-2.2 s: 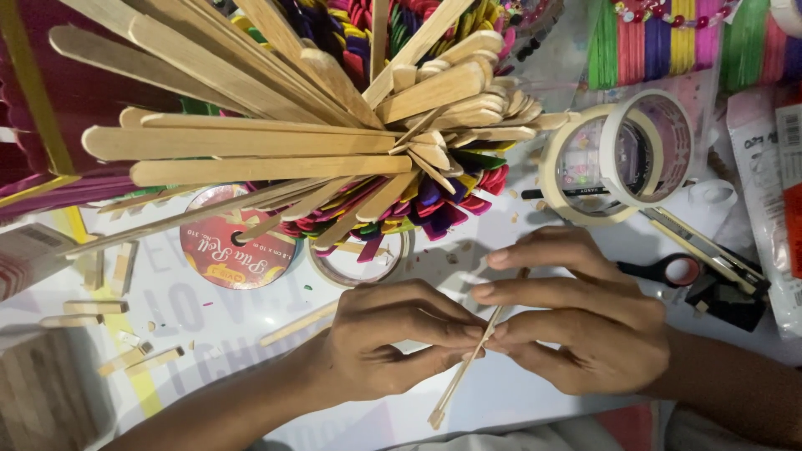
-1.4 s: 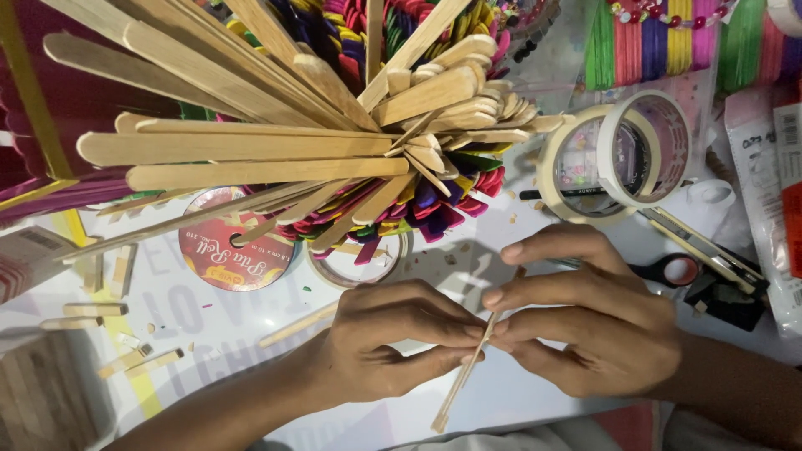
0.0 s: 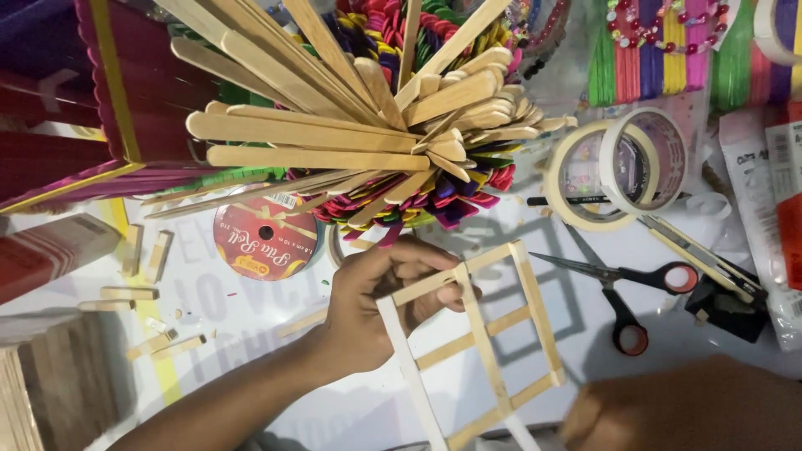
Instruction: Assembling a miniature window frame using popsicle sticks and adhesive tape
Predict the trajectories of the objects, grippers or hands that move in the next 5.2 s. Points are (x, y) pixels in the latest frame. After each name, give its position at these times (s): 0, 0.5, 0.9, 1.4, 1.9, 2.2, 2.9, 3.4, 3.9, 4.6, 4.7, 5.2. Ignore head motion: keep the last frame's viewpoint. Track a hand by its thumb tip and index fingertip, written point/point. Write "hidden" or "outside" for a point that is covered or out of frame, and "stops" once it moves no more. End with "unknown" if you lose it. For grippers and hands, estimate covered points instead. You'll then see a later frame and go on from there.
popsicle stick window frame: (476, 341) (447, 337) (437, 343) (435, 340) (459, 326) (463, 331) (486, 296) (349, 401) (375, 386) (491, 316) (490, 296) (482, 308)
plain wooden popsicle stick: hidden hidden hidden hidden hidden hidden hidden (385, 307) (441, 320) (531, 340) (499, 341) (530, 297)
left hand: (452, 295)/(450, 266) (449, 292)/(457, 268) (468, 297)/(481, 281) (481, 300)/(496, 288) (475, 321)/(487, 298) (476, 321)/(487, 308) (376, 329)/(438, 319) outside/(285, 431) (317, 450)/(313, 420) (437, 360)/(450, 330) (433, 338)/(444, 309) (441, 337)/(450, 325)
right hand: outside (634, 255)/(622, 244) (496, 327)/(483, 317) (487, 327)/(499, 314) (505, 294)/(530, 278) (512, 275)/(530, 281) (542, 297)/(595, 281) (477, 324)/(471, 301) (467, 320)/(455, 324) (578, 327)/(563, 303) (545, 325)/(537, 302) (558, 287)/(555, 262)

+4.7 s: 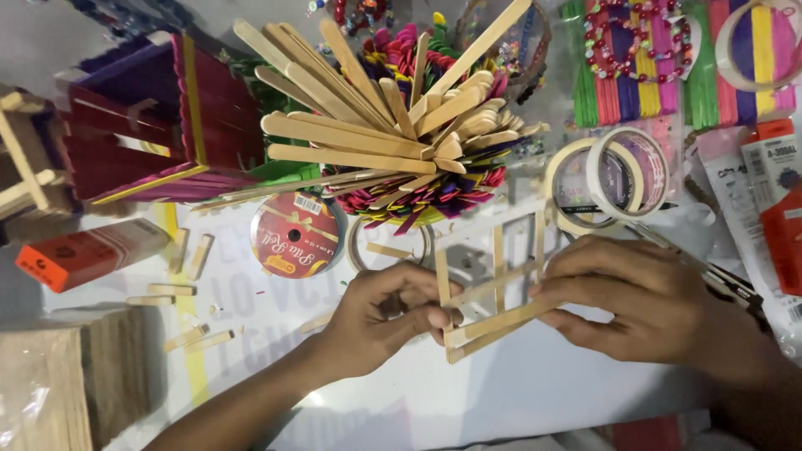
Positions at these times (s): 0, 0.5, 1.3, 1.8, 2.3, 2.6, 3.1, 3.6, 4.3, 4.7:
popsicle stick window frame: (496, 283) (489, 296) (486, 271) (482, 265) (480, 267) (479, 267) (482, 265) stops
plain wooden popsicle stick: (504, 321) (532, 283) (485, 294) (477, 272) stops
left hand: (444, 320)/(454, 296) (452, 320)/(460, 312) (429, 297)/(444, 291) (425, 280)/(441, 280) (423, 276)/(437, 275) (425, 280)/(433, 277) (426, 280)/(438, 275) (429, 289)/(439, 279) stops
right hand: (546, 311)/(538, 289) (558, 279)/(555, 256) (520, 290)/(517, 271) (506, 269)/(508, 259) (503, 265)/(508, 258) (502, 266)/(504, 258) stops

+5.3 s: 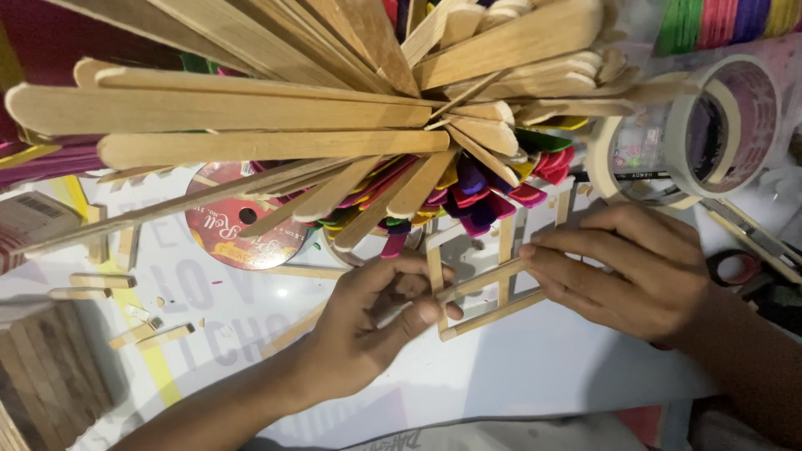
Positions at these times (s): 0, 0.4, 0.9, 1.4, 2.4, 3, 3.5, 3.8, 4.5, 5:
popsicle stick window frame: (504, 266) (496, 286) (489, 305) (501, 301) (495, 286) (497, 288) (497, 287) (497, 290) (500, 294) (501, 296)
plain wooden popsicle stick: (494, 277) (484, 299) (489, 316) (495, 314) (487, 305) (489, 305) (490, 304) (489, 305) stops
left hand: (436, 306)/(444, 279) (454, 318)/(461, 289) (443, 337)/(452, 308) (423, 349)/(451, 319) (403, 320)/(434, 308) (429, 339)/(430, 312) (428, 334)/(429, 307) (409, 327)/(436, 313) (411, 336)/(435, 318) (413, 336)/(436, 318)
right hand: (523, 261)/(528, 249) (538, 302)/(523, 282) (564, 311)/(606, 292) (550, 291)/(555, 280) (553, 283)/(552, 270) (554, 285)/(551, 275) (556, 282)/(553, 275) (559, 281)/(560, 272) (560, 291)/(557, 278) (562, 291)/(559, 279)

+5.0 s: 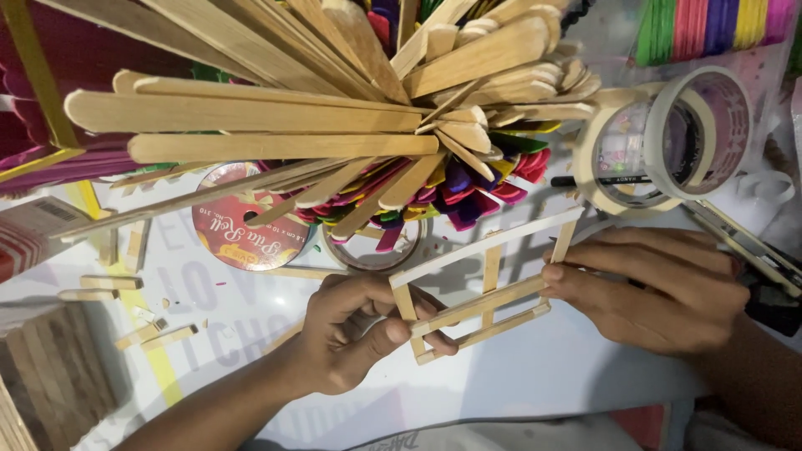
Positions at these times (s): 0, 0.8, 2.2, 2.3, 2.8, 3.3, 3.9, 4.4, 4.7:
popsicle stick window frame: (489, 291) (486, 284) (470, 315) (469, 315) (477, 317) (491, 305) (505, 311) (512, 337) (500, 349)
plain wooden popsicle stick: (481, 304) (483, 297) (477, 322) (477, 323) (484, 325) (483, 311) (496, 314) (499, 336) (492, 347)
left hand: (404, 328)/(427, 312) (395, 310)/(418, 300) (446, 341)/(457, 326) (445, 342)/(455, 328) (452, 341)/(462, 337) (449, 331)/(445, 295) (445, 334)/(453, 298) (467, 372)/(464, 302) (465, 363)/(458, 307)
right hand: (547, 287)/(543, 275) (549, 289)/(570, 262) (538, 313)/(546, 298) (537, 316)/(544, 299) (529, 339)/(548, 295) (539, 318)/(552, 294) (546, 318)/(547, 279) (532, 350)/(523, 314) (516, 361)/(504, 325)

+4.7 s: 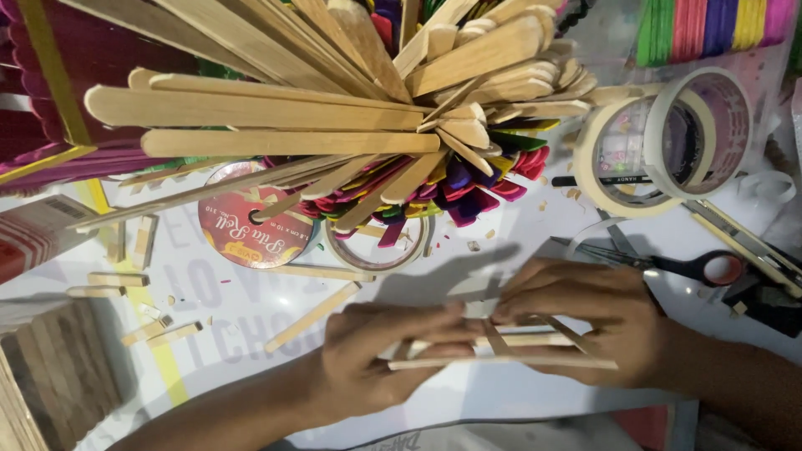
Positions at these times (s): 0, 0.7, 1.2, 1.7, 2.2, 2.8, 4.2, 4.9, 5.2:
popsicle stick window frame: (496, 342) (492, 350) (491, 338) (495, 289) (498, 285) (495, 304) (485, 303) (495, 296) (481, 316)
plain wooden popsicle stick: (489, 340) (484, 345) (485, 337) (489, 298) (491, 295) (490, 314) (488, 313) (494, 303) (476, 327)
left hand: (462, 356)/(455, 300) (475, 366)/(468, 307) (468, 351)/(445, 308) (438, 316)/(411, 259) (419, 308)/(436, 288) (390, 347)/(452, 290) (426, 303)/(453, 305) (436, 314)/(459, 312) (461, 345)/(454, 299)
right hand: (513, 355)/(500, 318) (500, 360)/(491, 329) (514, 348)/(509, 321) (540, 297)/(542, 275) (544, 301)/(549, 272) (547, 315)/(553, 297) (569, 316)/(557, 305) (547, 295)/(544, 273) (526, 315)/(528, 303)

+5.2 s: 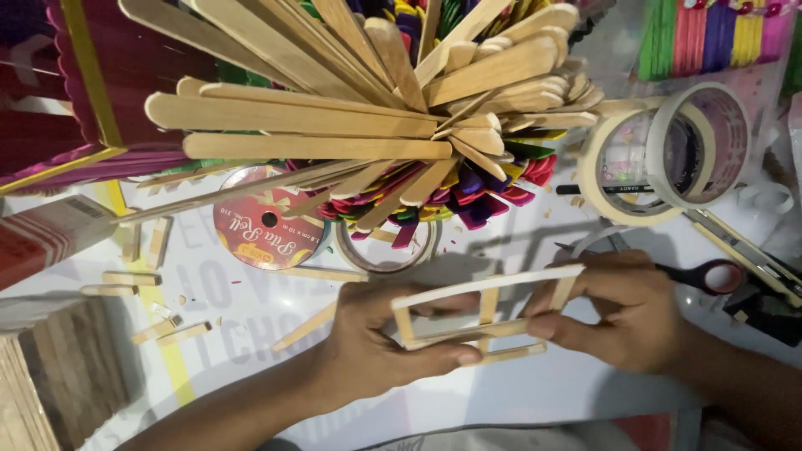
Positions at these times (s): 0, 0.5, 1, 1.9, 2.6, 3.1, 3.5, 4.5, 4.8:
popsicle stick window frame: (487, 319) (490, 313) (505, 317) (502, 348) (519, 358) (511, 360) (513, 359) (520, 321) (525, 327)
plain wooden popsicle stick: (482, 331) (487, 322) (500, 325) (503, 376) (535, 364) (517, 374) (516, 373) (518, 327) (524, 336)
left hand: (469, 347)/(462, 302) (466, 329)/(450, 298) (463, 314)/(478, 275) (462, 306)/(489, 242) (484, 342)/(492, 297) (485, 336)/(503, 310) (487, 336)/(503, 310) (456, 322)/(457, 302) (462, 314)/(465, 321)
right hand: (531, 320)/(534, 308) (527, 329)/(538, 319) (547, 300)/(540, 281) (502, 276)/(499, 269) (494, 317)/(499, 300) (499, 318)/(496, 297) (507, 326)/(495, 306) (517, 287)/(533, 274) (532, 305)/(547, 277)

